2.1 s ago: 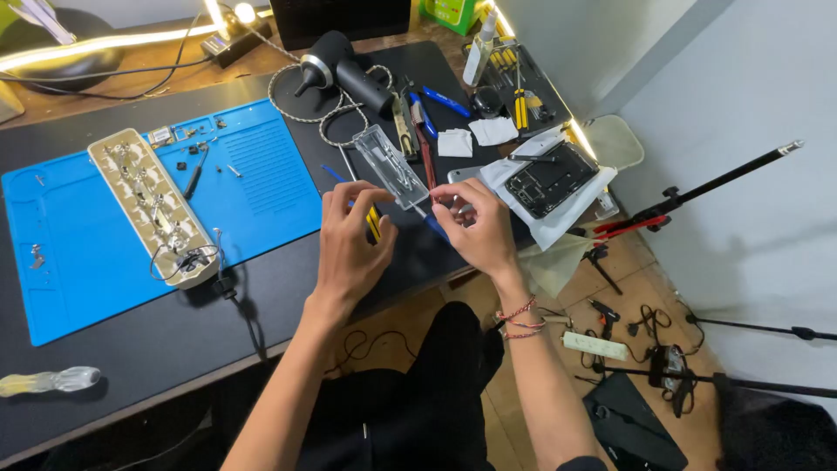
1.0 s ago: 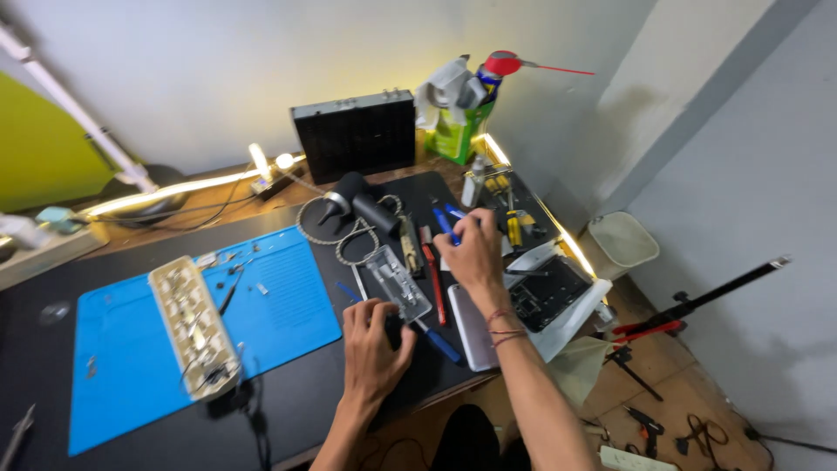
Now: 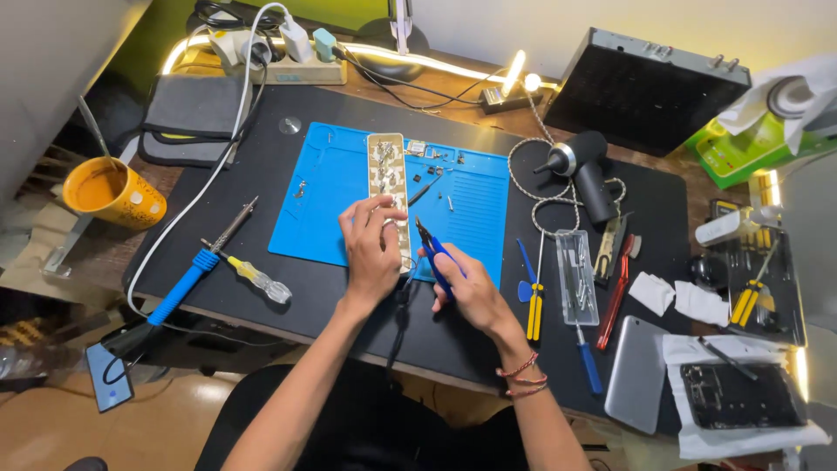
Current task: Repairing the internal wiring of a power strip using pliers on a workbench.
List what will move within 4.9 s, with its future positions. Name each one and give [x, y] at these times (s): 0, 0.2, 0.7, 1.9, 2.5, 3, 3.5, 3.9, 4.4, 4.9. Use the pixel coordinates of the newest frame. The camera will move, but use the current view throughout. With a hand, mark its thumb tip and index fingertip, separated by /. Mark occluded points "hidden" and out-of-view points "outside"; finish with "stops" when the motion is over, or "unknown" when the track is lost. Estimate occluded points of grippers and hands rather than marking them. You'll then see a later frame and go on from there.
blue-handled cutting pliers: [437, 255] [452, 237] [473, 262] [462, 249] [444, 246] [428, 241] [453, 245] [471, 241] [445, 242] [429, 246]
opened beige power strip: [388, 200] [393, 189] [398, 201] [399, 186] [393, 193] [388, 186] [393, 184] [392, 184] [386, 185] [383, 190]
left hand: [389, 225]/[405, 221] [392, 213]/[410, 209] [400, 258]/[416, 214] [407, 254]/[417, 198] [388, 215]/[400, 196] [398, 202]/[404, 193] [402, 208]/[415, 193] [402, 210]/[416, 193] [388, 216]/[409, 195] [386, 220]/[400, 202]
right hand: [436, 257]/[418, 254] [446, 245]/[428, 247] [452, 285]/[455, 271] [437, 284]/[443, 265] [426, 280]/[436, 262] [419, 267]/[425, 256] [442, 258]/[446, 240] [463, 258]/[455, 248] [438, 258]/[434, 241] [427, 259]/[419, 255]

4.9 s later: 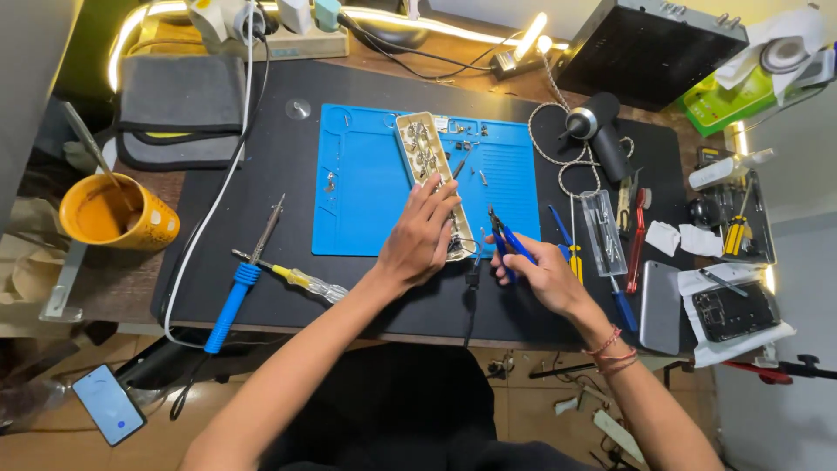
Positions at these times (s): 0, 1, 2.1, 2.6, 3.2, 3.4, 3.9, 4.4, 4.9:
blue-handled cutting pliers: [506, 243] [491, 244] stops
left hand: [450, 220]/[460, 199] [434, 214]/[455, 196] [439, 215]/[453, 203] [452, 212]/[457, 207] [457, 213]/[458, 214] [457, 213]/[459, 215] [455, 214]/[459, 212] [454, 230]/[459, 209] [454, 231]/[459, 216]
right hand: [504, 257]/[488, 251] [492, 257]/[500, 274] [491, 261]/[495, 271] [490, 257]/[500, 274] [493, 259]/[489, 262] [489, 255]/[502, 278] [497, 258]/[500, 277] [496, 257]/[501, 272] [478, 256]/[508, 268]

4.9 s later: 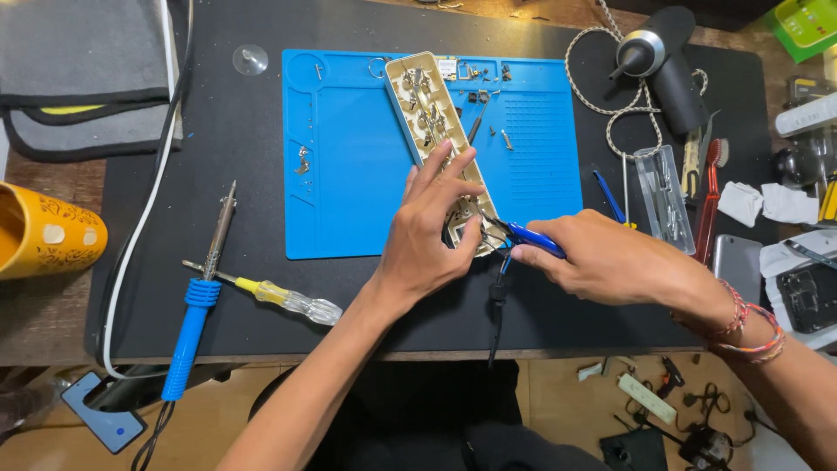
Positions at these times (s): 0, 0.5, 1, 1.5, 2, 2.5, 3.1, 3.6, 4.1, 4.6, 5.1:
right hand: [512, 255]/[554, 270] [517, 249]/[534, 281] [527, 252]/[545, 283] [523, 244]/[535, 274] [511, 247]/[522, 284] [523, 248]/[533, 270] [529, 254]/[541, 237] [520, 241]/[535, 269] [512, 256]/[543, 250] [513, 240]/[561, 263] [524, 228]/[540, 207]

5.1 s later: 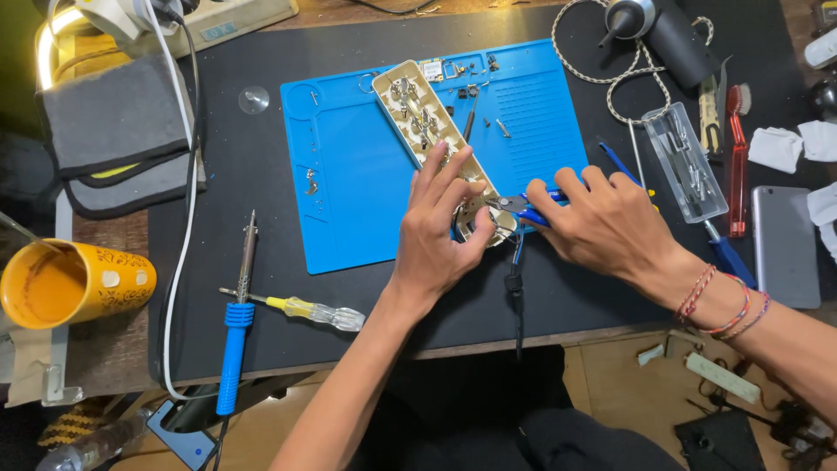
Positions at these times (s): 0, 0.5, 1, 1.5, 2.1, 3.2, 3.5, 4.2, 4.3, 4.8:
blue-handled cutting pliers: [531, 207] [528, 192] [520, 180] [533, 187] [550, 215] [542, 225] [536, 220] [535, 222] [536, 223] [555, 225]
left hand: [486, 209]/[486, 192] [485, 214]/[486, 192] [471, 219]/[486, 193] stops
right hand: [533, 211]/[545, 188] [535, 180]/[539, 174] [538, 135]/[539, 148] [517, 206]/[540, 165] [530, 216]/[583, 256] [526, 210]/[566, 256] [515, 210]/[581, 254] [516, 215]/[587, 253] [518, 215]/[592, 257] [532, 216]/[578, 254]

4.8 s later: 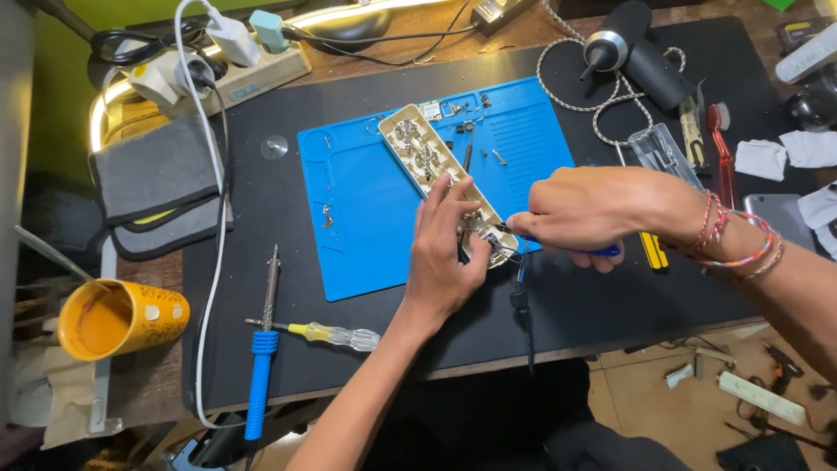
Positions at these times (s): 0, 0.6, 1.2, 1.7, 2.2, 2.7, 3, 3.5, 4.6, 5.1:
blue-handled cutting pliers: [543, 238] [553, 260] [537, 229] [560, 272] [541, 260] [522, 256] [528, 254] [537, 247] [528, 230] [535, 236]
right hand: [521, 230]/[567, 263] [525, 243]/[564, 280] [522, 226]/[541, 252] [529, 260]/[560, 286] [512, 244]/[545, 274] [517, 249]/[557, 274] [520, 256]/[552, 257] [525, 247]/[559, 245] [530, 242]/[537, 210] [533, 244]/[530, 224]

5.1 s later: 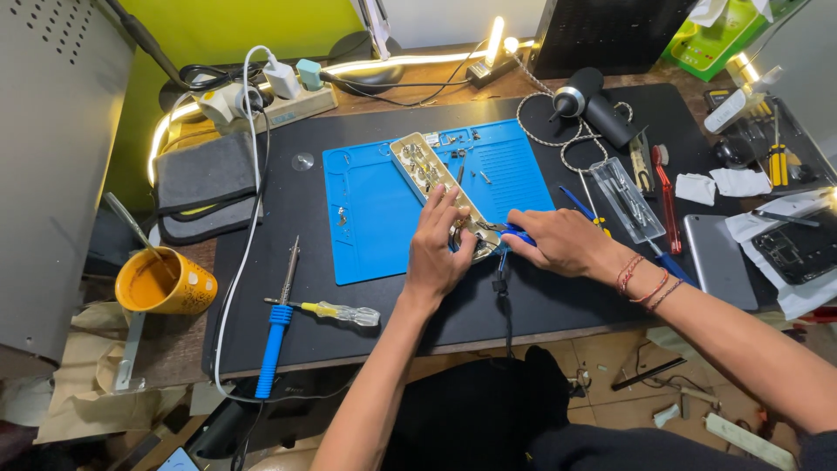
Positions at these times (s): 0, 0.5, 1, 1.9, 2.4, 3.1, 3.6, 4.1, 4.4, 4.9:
blue-handled cutting pliers: [511, 234] [512, 235] [510, 235] [513, 187] [453, 160] [439, 156] [440, 157] [460, 152] [506, 209] [507, 220]
left hand: [465, 232]/[469, 215] [466, 229]/[471, 213] [466, 231]/[472, 213] [464, 235]/[463, 198] [455, 235]/[450, 204] [450, 236]/[443, 207] [450, 234]/[443, 207] [452, 237]/[447, 209] [454, 234]/[460, 216] [464, 234]/[466, 218]
right hand: [509, 238]/[508, 226] [500, 234]/[522, 241] [498, 229]/[520, 259] [499, 196]/[529, 208] [448, 177]/[445, 167] [430, 179]/[437, 174] [435, 176]/[443, 180] [449, 171]/[457, 178] [498, 219]/[501, 208] [511, 218]/[517, 208]

